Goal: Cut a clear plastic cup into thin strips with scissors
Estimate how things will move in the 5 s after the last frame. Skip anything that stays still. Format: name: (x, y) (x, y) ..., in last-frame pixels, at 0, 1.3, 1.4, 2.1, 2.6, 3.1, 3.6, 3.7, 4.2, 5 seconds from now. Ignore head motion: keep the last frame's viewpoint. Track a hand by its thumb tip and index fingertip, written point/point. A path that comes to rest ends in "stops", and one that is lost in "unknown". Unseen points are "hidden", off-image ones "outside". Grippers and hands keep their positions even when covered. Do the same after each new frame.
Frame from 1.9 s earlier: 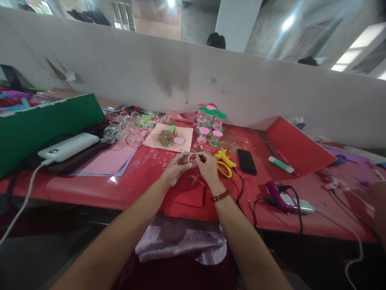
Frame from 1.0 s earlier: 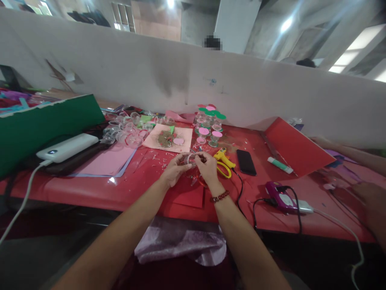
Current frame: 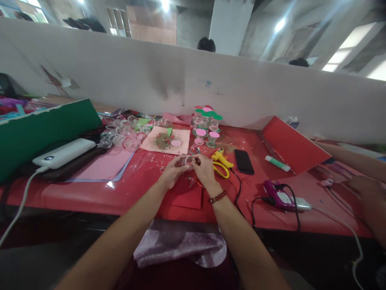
left hand: (191, 166)/(189, 158) (190, 167)/(188, 156) (190, 167)/(189, 155) (187, 162)/(187, 154) (183, 157)/(186, 156) (183, 156)/(188, 160) (186, 158)/(190, 161) (186, 158)/(188, 161) (188, 162)/(189, 160) (188, 163)/(189, 160)

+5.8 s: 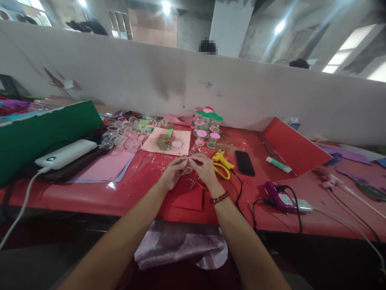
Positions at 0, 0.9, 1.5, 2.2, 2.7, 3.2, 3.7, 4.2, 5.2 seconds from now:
right hand: (190, 161)/(187, 160) (192, 161)/(188, 160) (193, 159)/(189, 160) (193, 160)/(189, 160) (191, 160)/(188, 161) (193, 160)/(189, 159) (191, 161)/(188, 162) (192, 158)/(189, 159) (195, 154)/(193, 155)

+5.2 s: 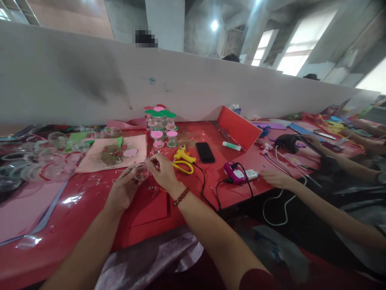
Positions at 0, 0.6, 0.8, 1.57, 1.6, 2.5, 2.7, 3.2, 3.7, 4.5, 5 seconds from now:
left hand: (138, 171)/(140, 166) (141, 173)/(141, 167) (142, 174)/(142, 167) (141, 174)/(142, 167) (142, 174)/(142, 167) (141, 172)/(143, 167) (141, 173)/(143, 166) (140, 174)/(140, 167) (142, 174)/(142, 167) (142, 172)/(143, 166) (148, 165)/(149, 161)
right hand: (147, 162)/(147, 164) (142, 167)/(140, 167) (144, 167)/(141, 167) (144, 168)/(141, 168) (144, 168)/(141, 168) (146, 167)/(144, 168) (151, 164)/(148, 164) (145, 167)/(141, 164) (145, 167)/(142, 168) (149, 160)/(148, 160) (260, 154)/(250, 153)

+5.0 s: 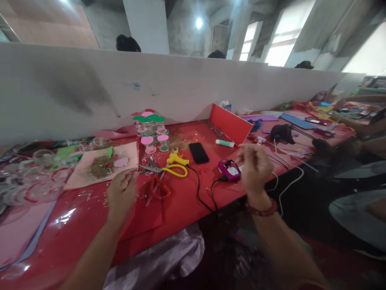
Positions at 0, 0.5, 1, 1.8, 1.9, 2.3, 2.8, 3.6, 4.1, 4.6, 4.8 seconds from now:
clear plastic cup: (139, 178) (139, 175) (139, 175) (139, 175) (139, 175) (139, 175) (139, 175) (139, 175) (139, 175) (139, 166) (135, 165)
left hand: (138, 174)/(139, 169) (176, 167)/(176, 162) (234, 181)/(225, 164) (236, 181)/(228, 167) (236, 180)/(228, 168) (236, 180)/(228, 167) (234, 181)/(226, 163) (152, 159)/(151, 159) (111, 177)/(114, 172) unknown
right hand: (247, 151)/(238, 150) (254, 168)/(250, 163) (247, 172)/(242, 165) (247, 171)/(241, 167) (247, 171)/(242, 167) (246, 172)/(242, 168) (245, 172)/(238, 165) (236, 173)/(235, 179) (142, 185)/(137, 172) (141, 170)/(133, 171) (136, 166)/(130, 164)

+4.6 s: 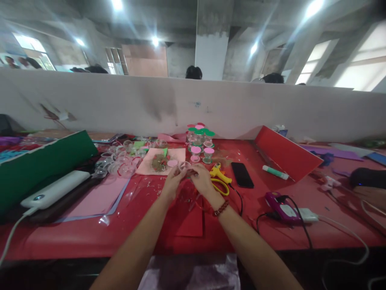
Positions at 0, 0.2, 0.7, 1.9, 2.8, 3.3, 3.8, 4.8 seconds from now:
clear plastic cup: (185, 169) (183, 167) (190, 175) (191, 180) (190, 177) (188, 175) (191, 178) (191, 180)
right hand: (190, 174)/(185, 172) (189, 169)/(184, 166) (194, 167)/(191, 165) (195, 167)/(191, 167) stops

